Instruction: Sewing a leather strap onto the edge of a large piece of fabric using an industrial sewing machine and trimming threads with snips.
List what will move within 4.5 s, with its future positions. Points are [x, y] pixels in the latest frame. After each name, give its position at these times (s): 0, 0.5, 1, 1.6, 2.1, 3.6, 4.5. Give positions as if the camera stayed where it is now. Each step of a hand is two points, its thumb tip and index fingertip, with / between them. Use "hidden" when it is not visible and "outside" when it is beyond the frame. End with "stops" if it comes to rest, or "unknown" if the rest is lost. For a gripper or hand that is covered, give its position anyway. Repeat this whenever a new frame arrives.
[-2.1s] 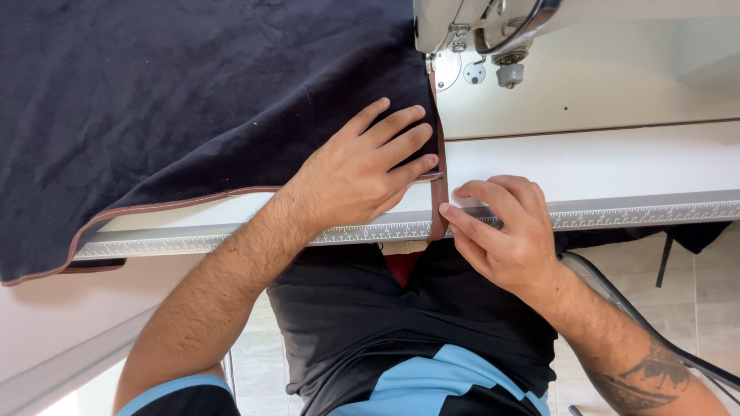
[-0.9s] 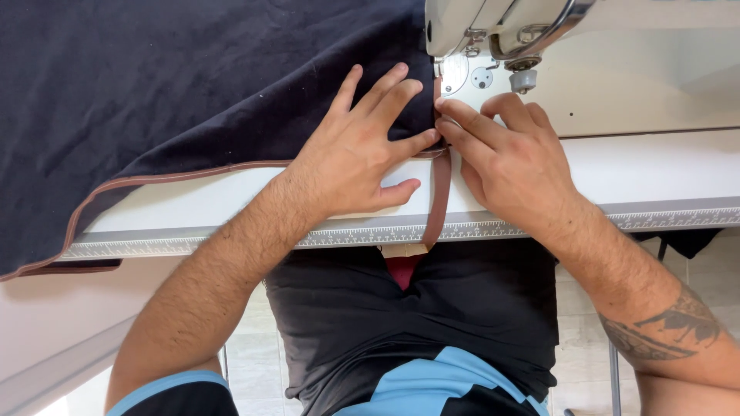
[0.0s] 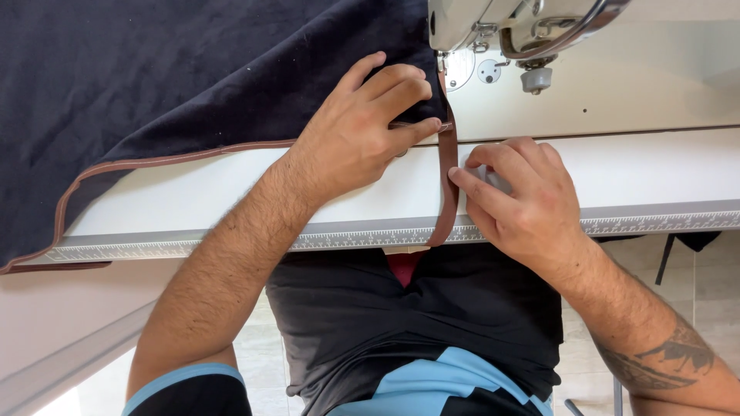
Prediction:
large navy fabric with brown trim: [202, 79] [207, 78] [198, 82] [197, 81] [199, 82] [176, 81] [189, 73]
brown leather strap: [449, 179] [444, 177] [446, 180] [444, 178] [442, 182] [433, 166] [435, 161]
left hand: [411, 121]/[437, 123] [426, 125]/[429, 121] [427, 124]/[434, 123] [406, 121]/[433, 125] [419, 129]/[429, 132] [410, 118]/[421, 86] [454, 139]/[446, 90]
right hand: [474, 172]/[458, 172] [473, 145]/[453, 142] [472, 149]/[454, 149] [474, 163]/[448, 142] [457, 158]/[438, 138] [461, 135]/[436, 104] [522, 119]/[524, 90]

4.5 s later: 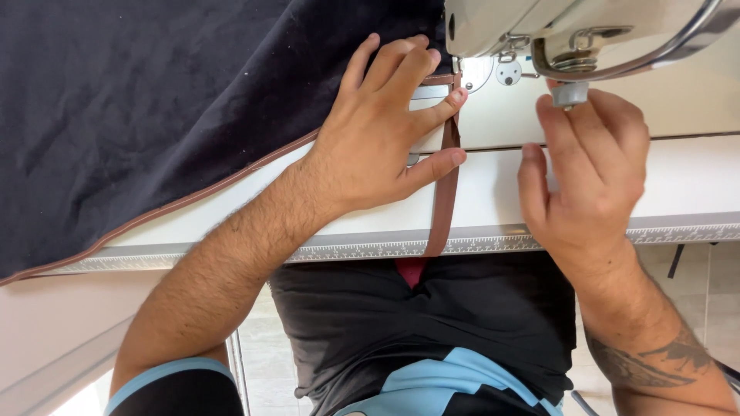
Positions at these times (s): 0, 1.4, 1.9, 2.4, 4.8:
large navy fabric with brown trim: [179, 90] [181, 93] [168, 97] [192, 63] outside
brown leather strap: [446, 183] [443, 184] [440, 188] [469, 181] hidden
left hand: [466, 156]/[457, 100] [459, 140]/[453, 98] [454, 141]/[451, 97] [464, 64]/outside [360, 76]/[363, 75]

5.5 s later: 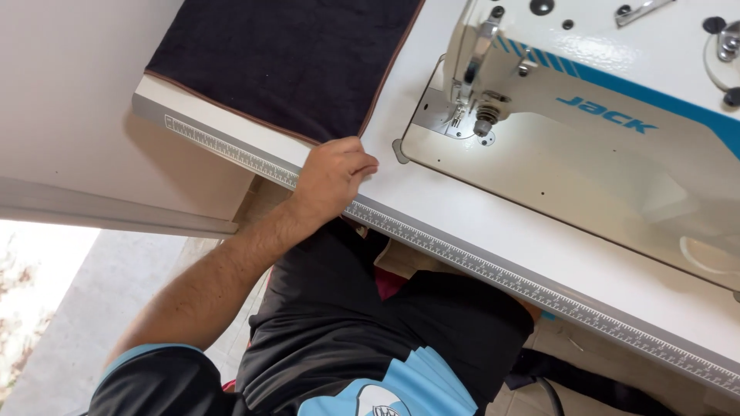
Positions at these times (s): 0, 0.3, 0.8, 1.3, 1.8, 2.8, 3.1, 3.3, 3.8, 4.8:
large navy fabric with brown trim: [289, 58] [252, 74] [228, 83] [246, 91] [215, 88] [237, 134] [246, 136] [247, 139] [253, 139] [234, 125]
brown leather strap: hidden [335, 188] [332, 185] [316, 204] [279, 173] [282, 213] [294, 218] [303, 222] [320, 223] [320, 231]
black thread snips: hidden hidden [368, 159] [399, 187] [384, 186] [264, 193] [265, 188] [278, 195] [308, 213] [301, 207]
left hand: [379, 165]/[376, 167] [375, 142]/[376, 143] [364, 129]/[364, 128] [338, 168]/[333, 160] [296, 170]/[275, 140] [259, 204]/[238, 163] [276, 206]/[272, 173] [277, 210]/[277, 180] [289, 213]/[290, 189] [292, 216]/[295, 190]

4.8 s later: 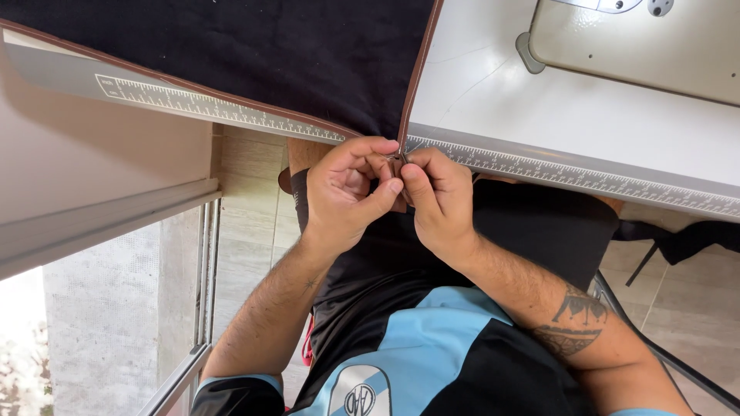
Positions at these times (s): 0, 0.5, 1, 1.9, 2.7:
large navy fabric with brown trim: [266, 49] [251, 40] [277, 46] [222, 13] [240, 11]
brown leather strap: [398, 179] [403, 170] [229, 198] [424, 206] hidden
black thread snips: [407, 165] [455, 118] [479, 196] [460, 195] hidden
left hand: [404, 183]/[396, 142] [403, 178]/[396, 146] [144, 189]/[111, 167] [332, 128]/[372, 102] [336, 157]/[360, 82]
right hand: [410, 163]/[400, 178] [400, 122]/[435, 136] [438, 206]/[465, 209] [464, 199]/[462, 184] [299, 195]/[293, 193]

